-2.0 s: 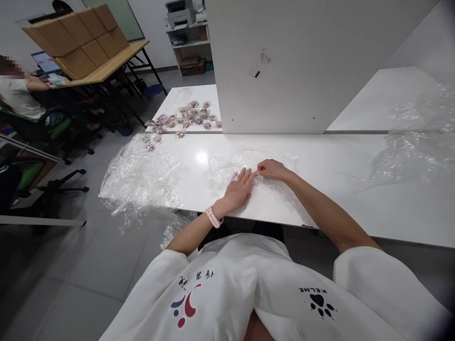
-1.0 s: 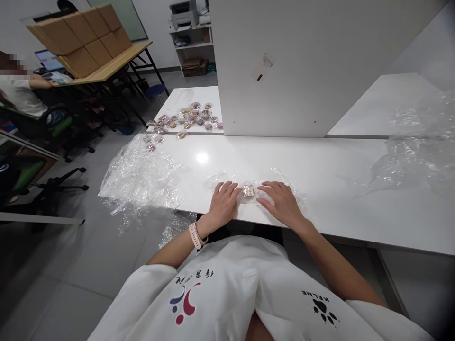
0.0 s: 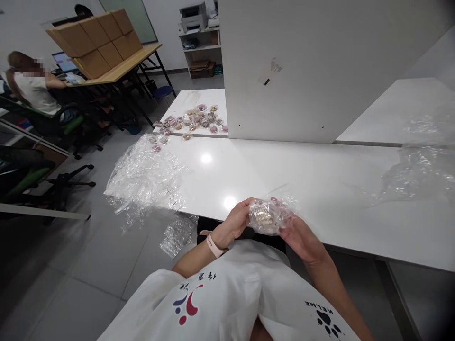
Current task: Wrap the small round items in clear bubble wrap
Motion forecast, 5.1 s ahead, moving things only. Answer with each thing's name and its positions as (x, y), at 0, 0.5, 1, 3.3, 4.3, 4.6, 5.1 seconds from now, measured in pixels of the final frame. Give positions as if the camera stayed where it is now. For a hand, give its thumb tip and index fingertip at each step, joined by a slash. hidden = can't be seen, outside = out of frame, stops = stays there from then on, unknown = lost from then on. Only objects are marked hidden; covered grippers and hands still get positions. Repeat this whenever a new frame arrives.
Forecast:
bubble wrap bundle with round items: (267, 216) hidden hidden (353, 133) stops
left hand: (264, 207)/(263, 206) (234, 201)/(240, 198) (236, 201)/(242, 200) (218, 169)/(217, 166) (197, 135)/(193, 131) (189, 133)/(190, 131) (206, 121)/(202, 120)

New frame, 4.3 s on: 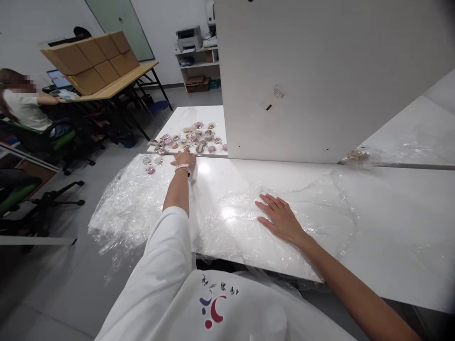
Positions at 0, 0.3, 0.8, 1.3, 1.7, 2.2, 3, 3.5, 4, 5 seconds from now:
clear bubble wrap sheet: (274, 218) (274, 218) (274, 218) (274, 218) (276, 220) (282, 225) (278, 217) (275, 230) (282, 232) (311, 255)
gold round item: hidden hidden hidden hidden (257, 237) (257, 237) (254, 231) (255, 235) (253, 220) hidden
silvery purple round item: hidden hidden (197, 146) (273, 231) (271, 234) (271, 234) (268, 232) (270, 236) (265, 228) hidden
left hand: (195, 156)/(190, 152) (187, 155)/(187, 152) (205, 143)/(200, 142) (282, 247)/(274, 220) (245, 267)/(250, 264) (249, 242)/(245, 239) (255, 246)/(257, 229) (246, 233)/(249, 225) (247, 219)/(254, 215) (291, 253)/(287, 254)
right hand: (261, 218)/(256, 204) (261, 218)/(256, 203) (261, 218)/(255, 203) (286, 203)/(279, 197) (283, 290)/(283, 268) (321, 271)/(313, 263) (275, 242)/(268, 225) (284, 234)/(281, 225) (272, 242)/(272, 234) (315, 265)/(312, 251)

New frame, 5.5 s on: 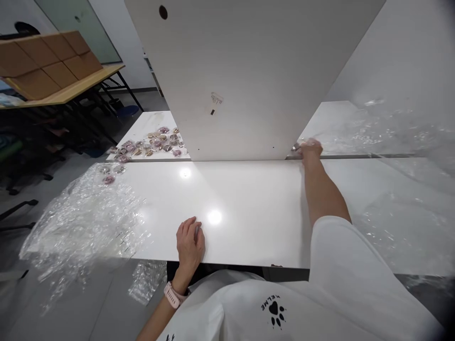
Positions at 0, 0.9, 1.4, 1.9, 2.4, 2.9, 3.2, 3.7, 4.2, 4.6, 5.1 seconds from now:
clear bubble wrap sheet: (301, 148) (294, 159) hidden hidden hidden hidden hidden hidden hidden hidden hidden
clear bubble wrap sheet: (405, 227) (299, 245) (240, 239) (211, 218) (211, 218) (211, 218) (211, 218) (211, 218) (217, 222) (220, 207) (215, 210)
pink round item: hidden hidden hidden hidden hidden (175, 154) (172, 150) (207, 223) (209, 229) (213, 221) (210, 225)
pink round item: hidden hidden hidden hidden hidden (181, 154) (177, 148) (221, 239) (221, 240) (226, 216) (222, 222)
left hand: (199, 229)/(202, 225) (190, 225)/(191, 220) (195, 226)/(190, 206) (164, 190)/(160, 176) (197, 163)/(192, 151) (182, 158)/(185, 158) (174, 158)/(181, 149) (221, 268)/(222, 234) (192, 250)/(193, 248) (198, 203)/(197, 205) (208, 231)/(209, 220)
right hand: (291, 135)/(288, 138) (227, 231)/(226, 235) (194, 265)/(196, 268) (223, 216)/(222, 203) (222, 214)/(220, 201) (222, 214)/(220, 201) (222, 214)/(220, 200) (229, 213)/(227, 201) (241, 259)/(237, 256) (236, 208)/(240, 209) (224, 231)/(219, 219)

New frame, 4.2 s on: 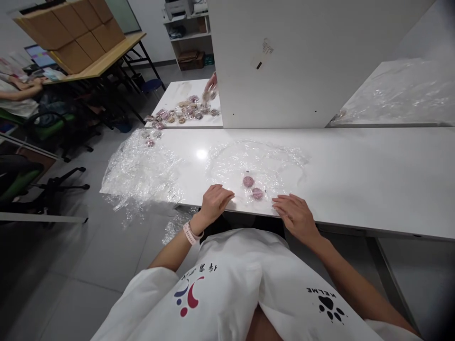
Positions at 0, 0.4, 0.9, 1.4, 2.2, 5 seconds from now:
clear bubble wrap sheet: (256, 175) (254, 168) (251, 168) (256, 183) (254, 182) (343, 116)
pink round item: (257, 193) (259, 178) (256, 181) (262, 189) (259, 183) hidden
left hand: (233, 196)/(232, 197) (232, 163)/(231, 166) (244, 187)/(244, 178) (242, 192)/(245, 184) (233, 185)/(240, 174) (239, 191)/(240, 181)
right hand: (278, 207)/(271, 207) (271, 169)/(274, 171) (259, 186)/(254, 177) (262, 191)/(261, 182) (270, 184)/(269, 181) (432, 158)/(434, 160)

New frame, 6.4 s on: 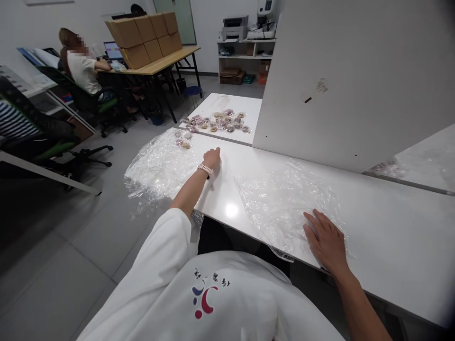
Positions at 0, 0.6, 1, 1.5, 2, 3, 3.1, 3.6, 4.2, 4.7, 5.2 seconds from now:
clear bubble wrap sheet: (291, 207) (291, 207) (291, 207) (291, 207) (286, 203) (273, 194) (273, 194) (271, 203) (271, 208) (277, 205) (289, 230)
silver round item: (214, 154) (199, 142) (273, 213) (275, 214) (266, 219) (260, 206) (260, 206) (263, 212) (259, 207) hidden hidden
gold round item: (185, 145) (194, 142) (290, 225) (295, 224) (284, 228) (276, 207) (276, 207) (278, 217) (280, 213) (279, 205) hidden
left hand: (215, 157)/(217, 153) (208, 138)/(204, 136) (292, 220)/(301, 212) (272, 245)/(276, 243) (261, 202)/(259, 207) (249, 206)/(255, 202) (250, 205)/(254, 202) (250, 211)/(256, 208) (248, 196)/(252, 193) (263, 196)/(266, 191) (283, 219)/(279, 219)
right hand: (307, 227)/(305, 215) (307, 226)/(304, 214) (308, 226)/(304, 212) (286, 256)/(292, 229) (304, 230)/(298, 232) (287, 214)/(277, 205) (288, 214)/(278, 207) (287, 223)/(285, 213) (295, 210)/(293, 206) (292, 223)/(291, 213) (287, 234)/(287, 222)

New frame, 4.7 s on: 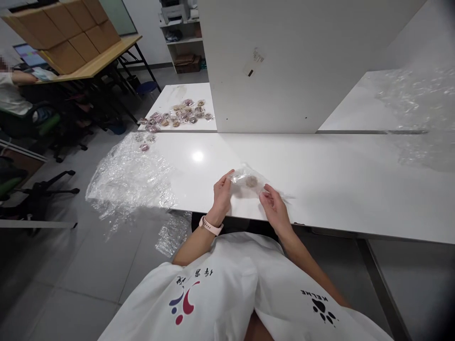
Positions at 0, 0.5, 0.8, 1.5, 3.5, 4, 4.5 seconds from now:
clear bubble wrap sheet: (247, 182) (260, 201) (349, 153) (334, 116) stops
clear bubble wrap sheet: hidden hidden hidden (419, 158) (242, 182) (246, 177) (245, 165)
left hand: (233, 177)/(236, 172) (254, 193)/(251, 193) (229, 194)/(230, 188) (228, 195)/(228, 188) (230, 184)/(231, 170) (217, 160)/(222, 166) (211, 153)/(213, 155)
right hand: (262, 193)/(262, 185) (259, 205)/(258, 194) (346, 150)/(347, 150) (373, 137)/(406, 131) unknown

